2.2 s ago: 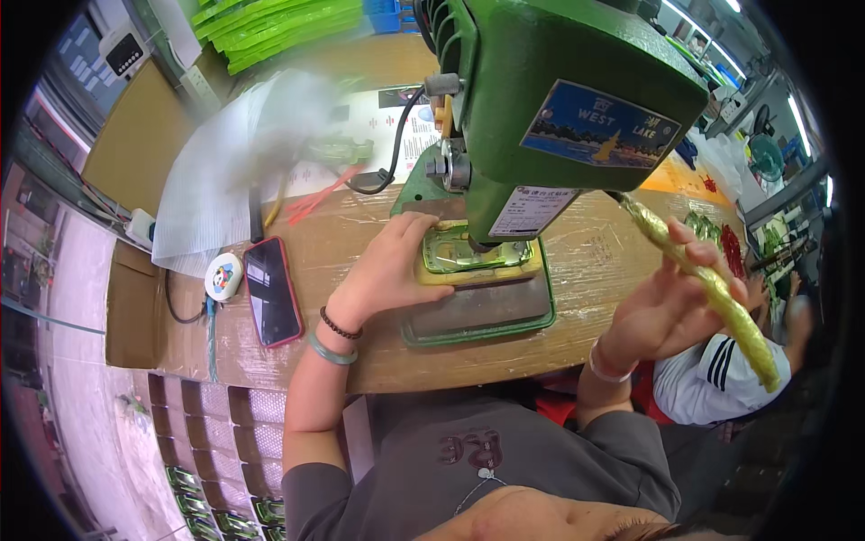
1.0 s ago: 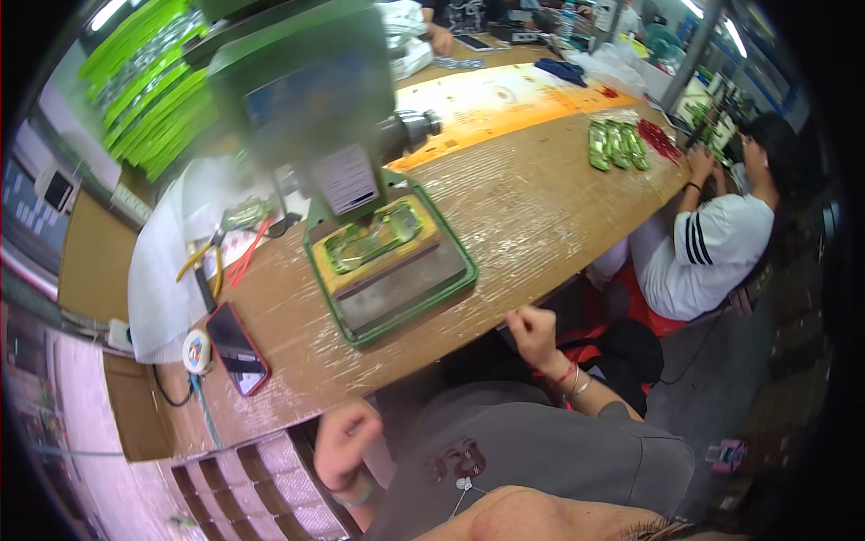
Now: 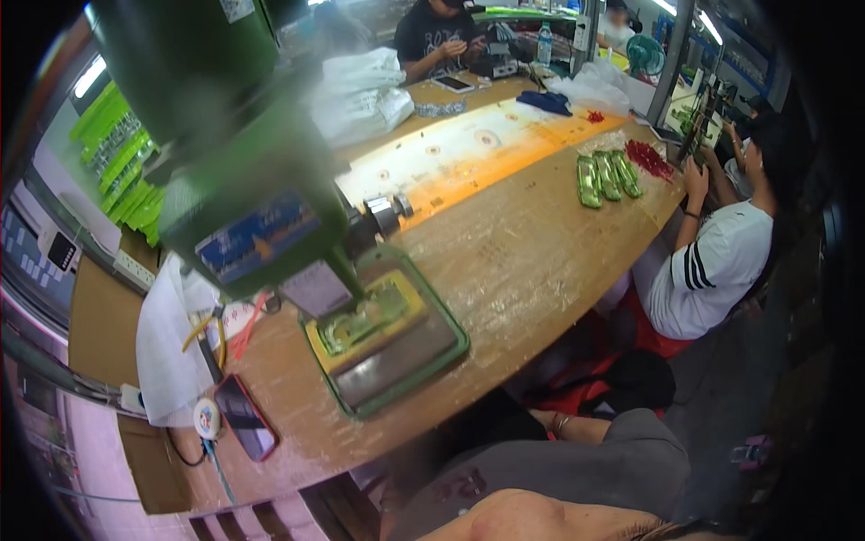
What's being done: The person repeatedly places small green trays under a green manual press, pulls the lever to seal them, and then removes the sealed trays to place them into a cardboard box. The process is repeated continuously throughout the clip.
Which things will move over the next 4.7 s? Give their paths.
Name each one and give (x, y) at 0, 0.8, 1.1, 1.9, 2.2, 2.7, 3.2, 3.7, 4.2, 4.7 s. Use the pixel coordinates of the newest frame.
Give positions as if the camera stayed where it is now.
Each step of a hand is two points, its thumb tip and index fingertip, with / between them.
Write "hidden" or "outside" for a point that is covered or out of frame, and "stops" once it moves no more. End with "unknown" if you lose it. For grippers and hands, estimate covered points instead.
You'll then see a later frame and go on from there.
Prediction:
green toy car shell: (362, 319) (375, 285) (410, 242) (570, 191) stops
green toy car shell: hidden hidden outside hidden hidden (380, 417) (390, 411) (381, 408) (319, 332) (366, 316)
left hand: (388, 454)/(392, 463) (416, 498)/(415, 495) outside outside outside (352, 434)/(311, 405) (387, 449)/(352, 387) (389, 439)/(343, 384) (317, 358)/(283, 321) (367, 351)/(324, 299)
right hand: (515, 412)/(507, 424) (410, 253)/(434, 250) (433, 198)/(447, 199) (585, 204)/(597, 195) (505, 275)/(497, 271) (406, 399)/(381, 391) (403, 384)/(383, 387) (395, 379)/(375, 380) (429, 295)/(422, 296) (400, 285)/(415, 281)

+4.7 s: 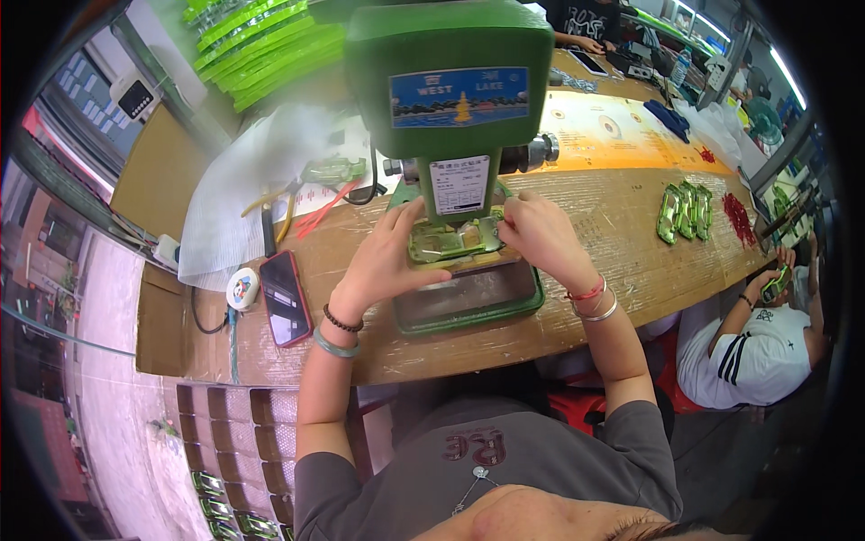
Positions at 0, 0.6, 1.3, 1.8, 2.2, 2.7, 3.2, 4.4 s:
yellow-wrapped press lever: hidden hidden (666, 111) (654, 224) (669, 102) (670, 140) (677, 194) hidden
right hand: (500, 224)/(515, 225) (532, 84)/(529, 90) (698, 109)/(679, 63) (671, 258)/(700, 214) (665, 98)/(670, 58) (684, 142)/(696, 99) (684, 207)/(710, 160) (522, 195)/(526, 203)

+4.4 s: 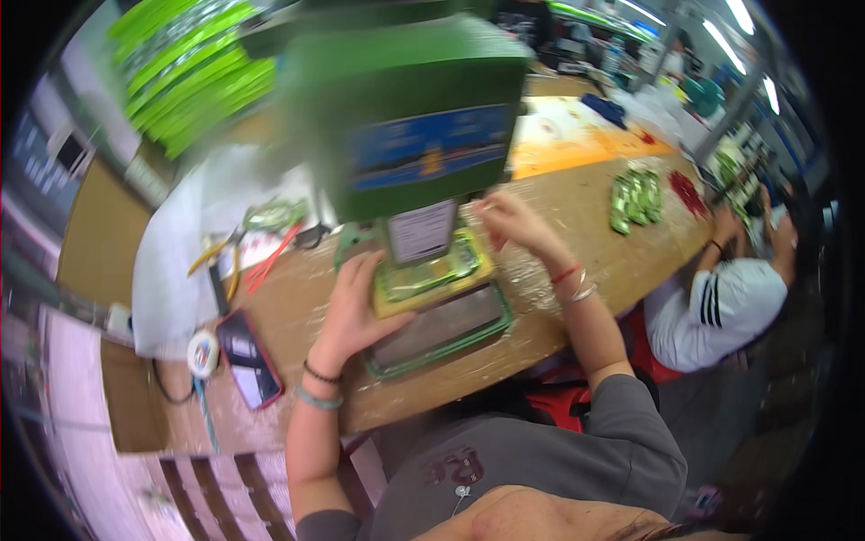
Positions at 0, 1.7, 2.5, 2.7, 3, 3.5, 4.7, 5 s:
green toy car shell: hidden hidden (207, 540) (216, 466) (353, 369) (400, 354) (431, 268) (432, 267)
left hand: (406, 313)/(382, 255) (307, 440)/(280, 421) (189, 532)/(192, 524) (207, 476)/(207, 458) (348, 390)/(352, 358) (383, 386)/(353, 337) (415, 313)/(381, 243) (417, 311)/(382, 243)
right hand: (474, 214)/(478, 222) (642, 198)/(645, 185) (547, 274)/(537, 266) (454, 384)/(430, 359) (399, 378)/(376, 353) (452, 326)/(430, 310) (481, 173)/(475, 180) (509, 10)/(500, 2)

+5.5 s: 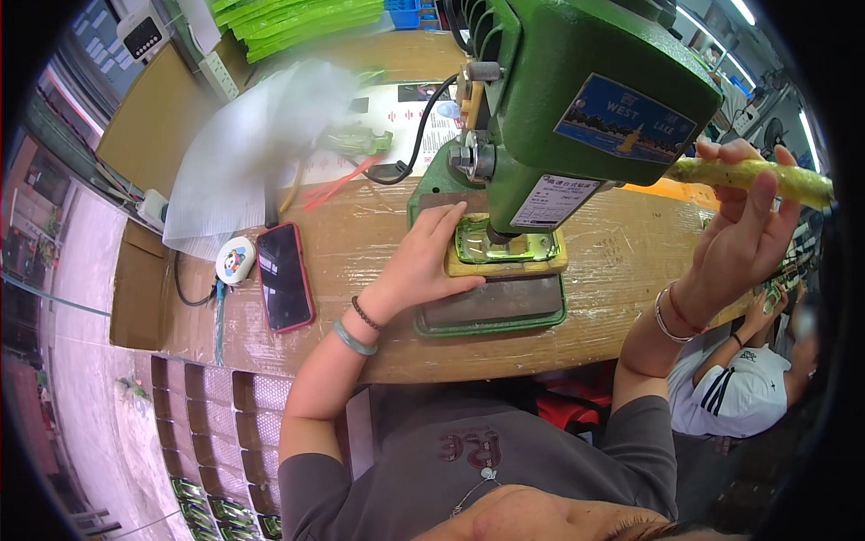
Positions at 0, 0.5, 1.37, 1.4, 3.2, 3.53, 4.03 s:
green toy car shell: (506, 241) (500, 240) (490, 243) (490, 243) (587, 222) (684, 245) hidden
yellow-wrapped press lever: (747, 176) (718, 260) (747, 192) (747, 193) hidden hidden hidden
yellow holding jig block: (506, 253) (502, 252) (492, 255) (492, 255) (489, 245) stops
left hand: (477, 278)/(464, 201) (473, 279)/(459, 202) (459, 280)/(453, 211) (459, 280)/(452, 211) (451, 276)/(446, 212) (442, 277)/(435, 205) (280, 388)/(255, 369)
right hand: (767, 178)/(765, 141) (736, 291)/(761, 254) (752, 198)/(762, 163) (752, 198)/(762, 164) (629, 216)/(631, 209) (698, 263)/(701, 262) (612, 310)/(598, 287)

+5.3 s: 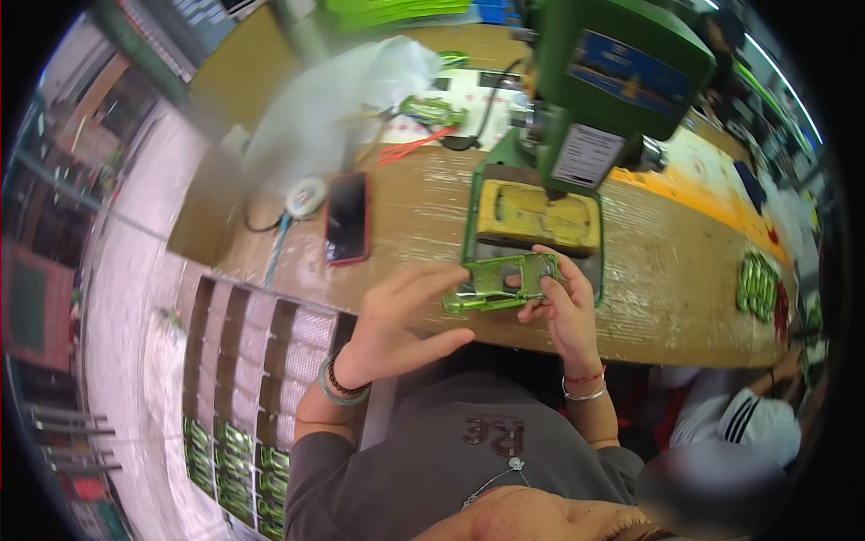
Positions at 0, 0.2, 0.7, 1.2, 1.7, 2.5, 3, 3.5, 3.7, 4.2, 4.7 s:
green toy car shell: (501, 283) (525, 268) (539, 203) (549, 207) (542, 198) (543, 197) (542, 195) (557, 201) stops
yellow-wrapped press lever: hidden hidden hidden hidden hidden (769, 187) (736, 267) (775, 172) (774, 189) (770, 199) (740, 259)
yellow holding jig block: (538, 218) (538, 218) (538, 218) (541, 228) (542, 228) (543, 228) (542, 227) (556, 229) stops
left hand: (465, 326)/(464, 259) (480, 297)/(480, 236) (496, 224)/(491, 179) (511, 250)/(515, 178) (510, 250)/(511, 175) (511, 249)/(511, 174) (508, 250)/(510, 175) (518, 252)/(520, 182) stops
right hand: (541, 277)/(531, 247) (551, 276)/(541, 249) (587, 216)/(594, 219) (597, 212)/(607, 216) (678, 69)/(677, 62) (785, 192)/(791, 160) (748, 284)/(773, 261) (775, 171)/(781, 140) (775, 189)/(784, 159) (776, 199)/(789, 169) (742, 251)/(778, 237)

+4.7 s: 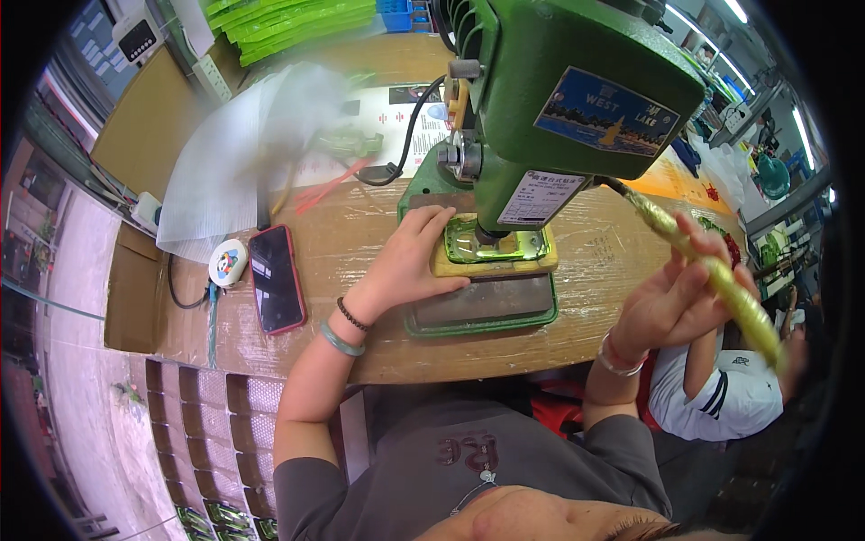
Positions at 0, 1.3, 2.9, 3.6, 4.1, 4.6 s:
green toy car shell: (496, 241) (651, 240) hidden (698, 248) stops
green toy car shell: hidden hidden (304, 369) (444, 326) (463, 236) (488, 240)
left hand: (460, 282)/(450, 207) (446, 278)/(439, 208) (291, 381)/(295, 361) (418, 355)/(407, 293) (439, 257)/(433, 203) (465, 280)/(456, 200)
right hand: (708, 259)/(744, 238) (672, 243)/(672, 239) (394, 411)/(366, 375) (480, 313)/(463, 293) (537, 229)/(542, 226) (540, 226)/(551, 226)

